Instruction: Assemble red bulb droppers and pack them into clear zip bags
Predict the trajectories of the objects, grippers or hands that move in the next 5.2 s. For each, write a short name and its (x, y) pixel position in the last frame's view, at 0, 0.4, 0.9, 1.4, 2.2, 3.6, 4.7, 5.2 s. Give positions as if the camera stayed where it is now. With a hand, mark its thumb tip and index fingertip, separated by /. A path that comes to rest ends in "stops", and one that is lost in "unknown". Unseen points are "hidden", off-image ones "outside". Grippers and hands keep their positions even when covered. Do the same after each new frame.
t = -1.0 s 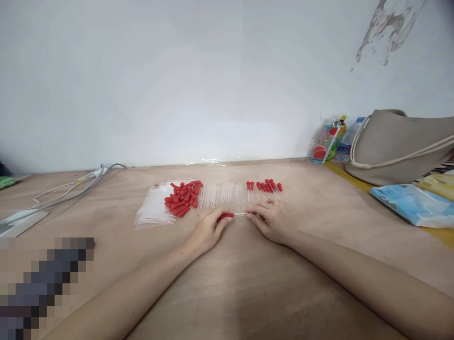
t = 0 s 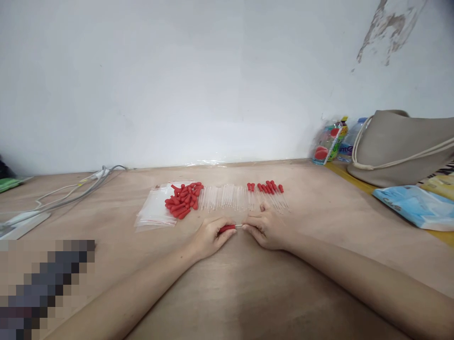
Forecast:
red rubber bulb: (228, 228) (228, 228) (247, 189) (269, 187) hidden hidden hidden hidden
clear dropper tube: (244, 226) (241, 226) (257, 197) hidden hidden hidden hidden hidden
red rubber bulb: hidden hidden hidden hidden hidden (225, 216) (228, 229) (228, 230)
clear dropper tube: hidden hidden hidden hidden hidden (244, 214) (243, 225) (242, 228)
left hand: (235, 230)/(236, 229) (234, 230)/(237, 228) (229, 224)/(232, 209) (230, 226)/(233, 223) (230, 226)/(232, 223) (229, 220)/(231, 218) (233, 231)/(235, 229) (233, 232)/(236, 231)
right hand: (246, 226)/(249, 232) (241, 225)/(242, 232) (260, 200)/(264, 209) (267, 191)/(272, 196) (259, 188)/(261, 192) (253, 217)/(244, 213) (248, 226)/(248, 229) (241, 228)/(245, 235)

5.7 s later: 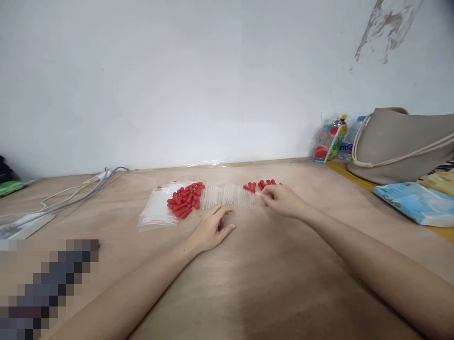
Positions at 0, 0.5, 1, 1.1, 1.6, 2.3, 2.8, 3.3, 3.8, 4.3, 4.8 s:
red rubber bulb: (248, 188) (274, 186) hidden hidden hidden hidden hidden hidden hidden hidden hidden
clear dropper tube: hidden hidden hidden hidden hidden (256, 197) (252, 204) (249, 216) (246, 216) (246, 221) (245, 223)
left hand: (233, 225)/(236, 211) (234, 226)/(236, 221) (234, 226)/(236, 221) (234, 226)/(236, 222) (234, 226)/(236, 222) (201, 203)/(195, 203) (199, 202)/(196, 202) (228, 220)/(231, 221) (231, 219)/(233, 219) (235, 225)/(237, 225) (236, 226)/(236, 224)
right hand: (261, 195)/(263, 204) (269, 188)/(277, 192) (256, 190)/(260, 195) (258, 189)/(262, 195) (261, 191)/(265, 196) (258, 201)/(257, 201) (260, 208)/(256, 209) (255, 218)/(252, 218) (252, 218)/(245, 218) (251, 221)/(245, 223) (248, 222)/(248, 226)

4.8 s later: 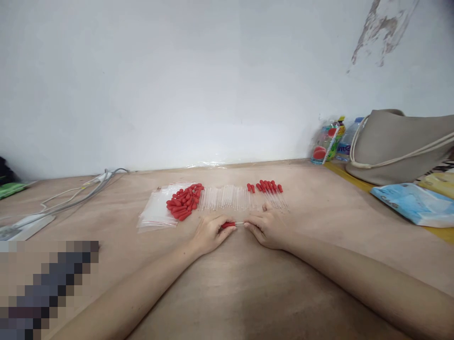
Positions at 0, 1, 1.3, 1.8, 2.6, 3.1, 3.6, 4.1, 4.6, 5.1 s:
red rubber bulb: (229, 225) (260, 180) hidden hidden hidden hidden hidden hidden hidden hidden
clear dropper tube: (243, 224) (269, 188) hidden hidden hidden hidden hidden hidden hidden hidden
clear dropper tube: hidden hidden hidden hidden hidden hidden (250, 190) (252, 205) (249, 211) (245, 215)
left hand: (234, 227)/(234, 225) (230, 223)/(231, 224) (230, 223)/(232, 222) (230, 223)/(232, 223) (230, 223)/(232, 223) (227, 218)/(228, 218) (198, 200)/(193, 203) (194, 198)/(190, 200) (220, 224)/(222, 219) (228, 218)/(229, 217)
right hand: (247, 223)/(247, 227) (269, 189)/(269, 195) (261, 188)/(265, 194) (255, 191)/(260, 195) (252, 189)/(257, 199) (256, 196)/(260, 200) (254, 193)/(257, 196) (255, 210)/(251, 209) (255, 215)/(253, 214) (250, 219)/(248, 219)

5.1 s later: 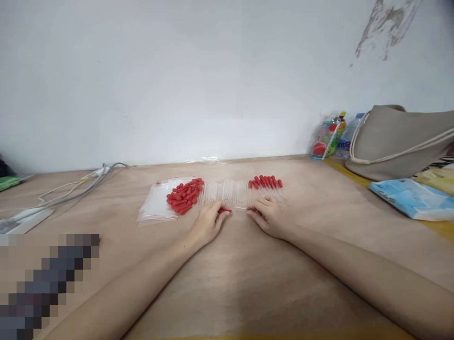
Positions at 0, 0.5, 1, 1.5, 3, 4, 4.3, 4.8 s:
red rubber bulb: (226, 211) (227, 210) (229, 214) (229, 217) (267, 180) hidden hidden hidden
left hand: (228, 212)/(228, 212) (229, 213)/(231, 210) (231, 215)/(235, 214) (232, 219)/(235, 219) (231, 217)/(232, 212) (231, 217)/(232, 215) (230, 217)/(231, 214) (194, 193)/(193, 194)
right hand: (249, 213)/(248, 213) (249, 214)/(246, 213) (249, 214)/(244, 215) (249, 215)/(245, 217) (266, 186)/(270, 191) (251, 189)/(254, 194) (251, 192)/(252, 194) (252, 188)/(253, 190)

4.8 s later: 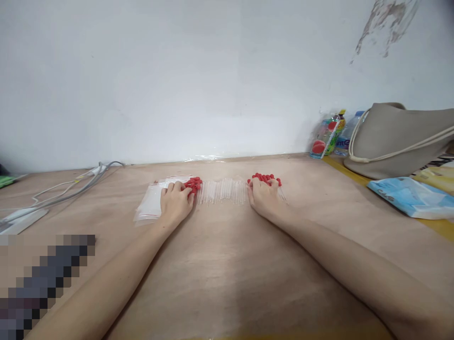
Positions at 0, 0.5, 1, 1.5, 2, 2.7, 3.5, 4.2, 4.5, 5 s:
red rubber bulb: hidden hidden (226, 213) (226, 207) (227, 210) (229, 220) (232, 215) (272, 180) hidden hidden
clear dropper tube: (250, 190) (254, 200) (245, 208) (243, 209) (244, 213) (244, 219) (248, 216) hidden hidden hidden
left hand: (193, 192)/(192, 193) (201, 194)/(202, 194) (229, 213)/(231, 214) (229, 209)/(231, 209) (230, 213)/(232, 213) (235, 223)/(236, 221) (233, 223)/(234, 208) (230, 220)/(233, 220) stops
right hand: (251, 187)/(252, 189) (260, 204)/(257, 205) (253, 212)/(247, 210) (251, 215)/(245, 212) (250, 217)/(244, 216) (249, 218)/(248, 223) (249, 216)/(249, 220) (267, 184)/(270, 188) (260, 183)/(261, 188) (248, 190)/(249, 192)

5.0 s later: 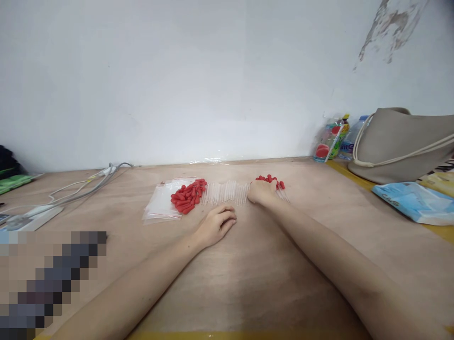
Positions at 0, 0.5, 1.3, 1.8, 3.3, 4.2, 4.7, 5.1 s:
red rubber bulb: hidden hidden hidden (231, 213) (232, 222) (257, 178) hidden hidden
clear dropper tube: hidden (253, 198) (255, 198) (249, 207) (245, 220) (265, 187) hidden hidden
left hand: (234, 220)/(237, 221) (206, 196)/(206, 198) (185, 198)/(183, 201) (232, 216)/(235, 210) (236, 224)/(236, 224) (233, 220)/(233, 216) (233, 220)/(234, 220) (233, 221)/(234, 220)
right hand: (252, 192)/(253, 194) (259, 203)/(258, 202) (260, 204)/(255, 201) (257, 212)/(255, 211) (247, 219)/(253, 226) (262, 186)/(269, 196) (255, 187)/(260, 194) (248, 191)/(252, 195)

